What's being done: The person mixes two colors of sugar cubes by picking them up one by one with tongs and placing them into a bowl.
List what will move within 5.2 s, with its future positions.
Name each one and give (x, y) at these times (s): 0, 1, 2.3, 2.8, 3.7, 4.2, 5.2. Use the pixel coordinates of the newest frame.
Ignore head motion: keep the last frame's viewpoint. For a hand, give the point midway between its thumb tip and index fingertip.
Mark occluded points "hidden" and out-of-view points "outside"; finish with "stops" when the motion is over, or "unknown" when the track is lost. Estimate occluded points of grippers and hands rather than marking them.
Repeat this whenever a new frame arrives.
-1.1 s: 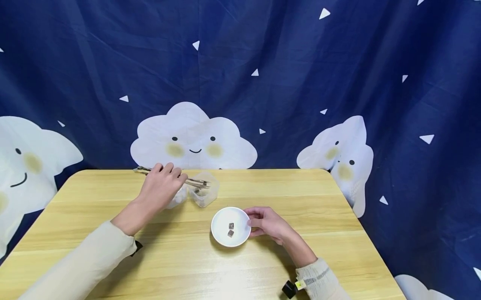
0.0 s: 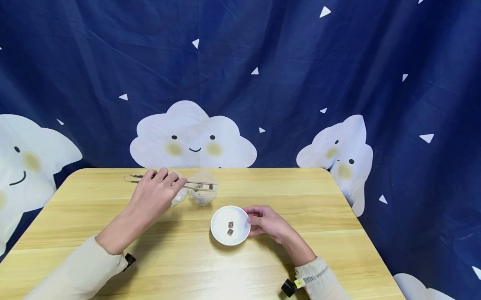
metal tongs: (170, 182) (182, 197) (186, 211) (180, 196) (171, 180) (177, 182) (180, 184)
brown sugar cube: (211, 187) (225, 204) (224, 230) stops
left hand: (176, 180) (187, 197) (191, 211) (186, 198) (175, 180) (179, 182) (184, 185)

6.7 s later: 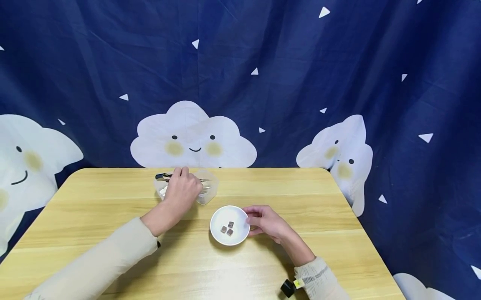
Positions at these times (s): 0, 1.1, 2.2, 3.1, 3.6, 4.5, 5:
metal tongs: (182, 182) (180, 181) (170, 181) (163, 183) (170, 192) (181, 214) (182, 213)
brown sugar cube: hidden hidden (202, 177) (204, 179) (215, 192) (223, 220) (223, 234)
left hand: (184, 185) (183, 187) (169, 181) (162, 183) (177, 193) (185, 214) (185, 214)

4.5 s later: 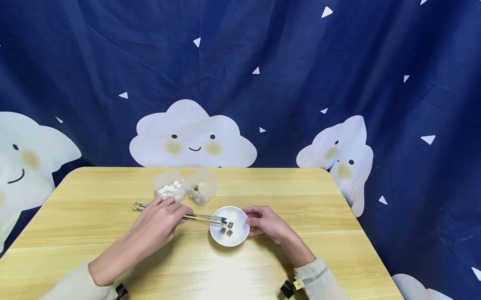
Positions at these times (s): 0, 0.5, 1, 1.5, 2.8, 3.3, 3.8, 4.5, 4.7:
metal tongs: (181, 214) (182, 213) (172, 192) (171, 177) (188, 165) (193, 165) stops
brown sugar cube: (223, 220) (223, 235) stops
left hand: (185, 214) (185, 214) (176, 193) (170, 177) (186, 168) (191, 171) stops

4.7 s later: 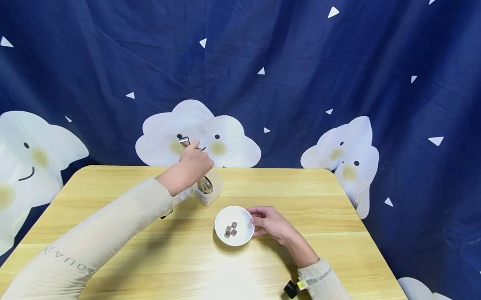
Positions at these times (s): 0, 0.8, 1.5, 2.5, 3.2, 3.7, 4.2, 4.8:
metal tongs: (197, 167) (197, 167) (197, 169) (197, 170) (191, 166) (186, 164) (182, 165) (187, 176)
brown sugar cube: hidden hidden hidden hidden hidden (210, 189) (213, 185) (223, 195)
left hand: (197, 169) (199, 173) (199, 173) (198, 173) (190, 167) (181, 166) (184, 169) (191, 178)

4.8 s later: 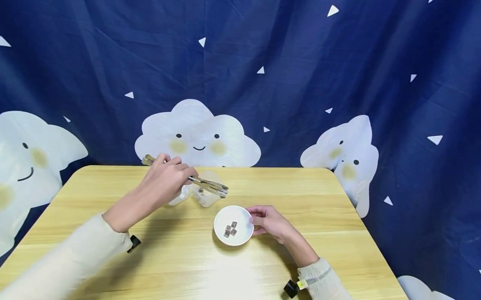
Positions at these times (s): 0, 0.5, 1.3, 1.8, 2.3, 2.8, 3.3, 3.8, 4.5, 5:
metal tongs: (186, 176) (191, 184) (195, 194) (194, 193) (189, 183) (181, 171) (187, 164) (198, 167) stops
brown sugar cube: (223, 195) (227, 205) (229, 225) stops
left hand: (191, 178) (195, 187) (198, 197) (196, 195) (193, 186) (185, 174) (187, 164) (197, 172) (199, 173) (200, 174)

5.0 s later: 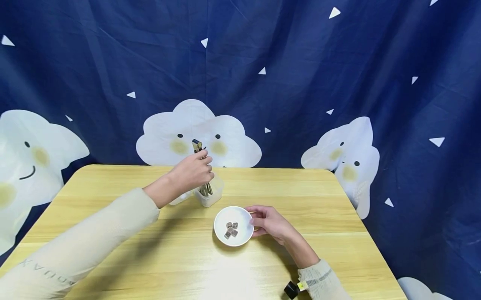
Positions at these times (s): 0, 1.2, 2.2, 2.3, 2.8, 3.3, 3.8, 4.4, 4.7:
metal tongs: (202, 168) (199, 169) (186, 162) (186, 164) (192, 175) (201, 187) (205, 190) (201, 180) (192, 171)
brown sugar cube: hidden hidden (213, 185) (215, 187) (223, 200) (230, 213) (232, 217) (239, 229) (239, 229)
left hand: (201, 174) (198, 173) (186, 162) (186, 163) (193, 175) (203, 188) (207, 192) (203, 182) (194, 170)

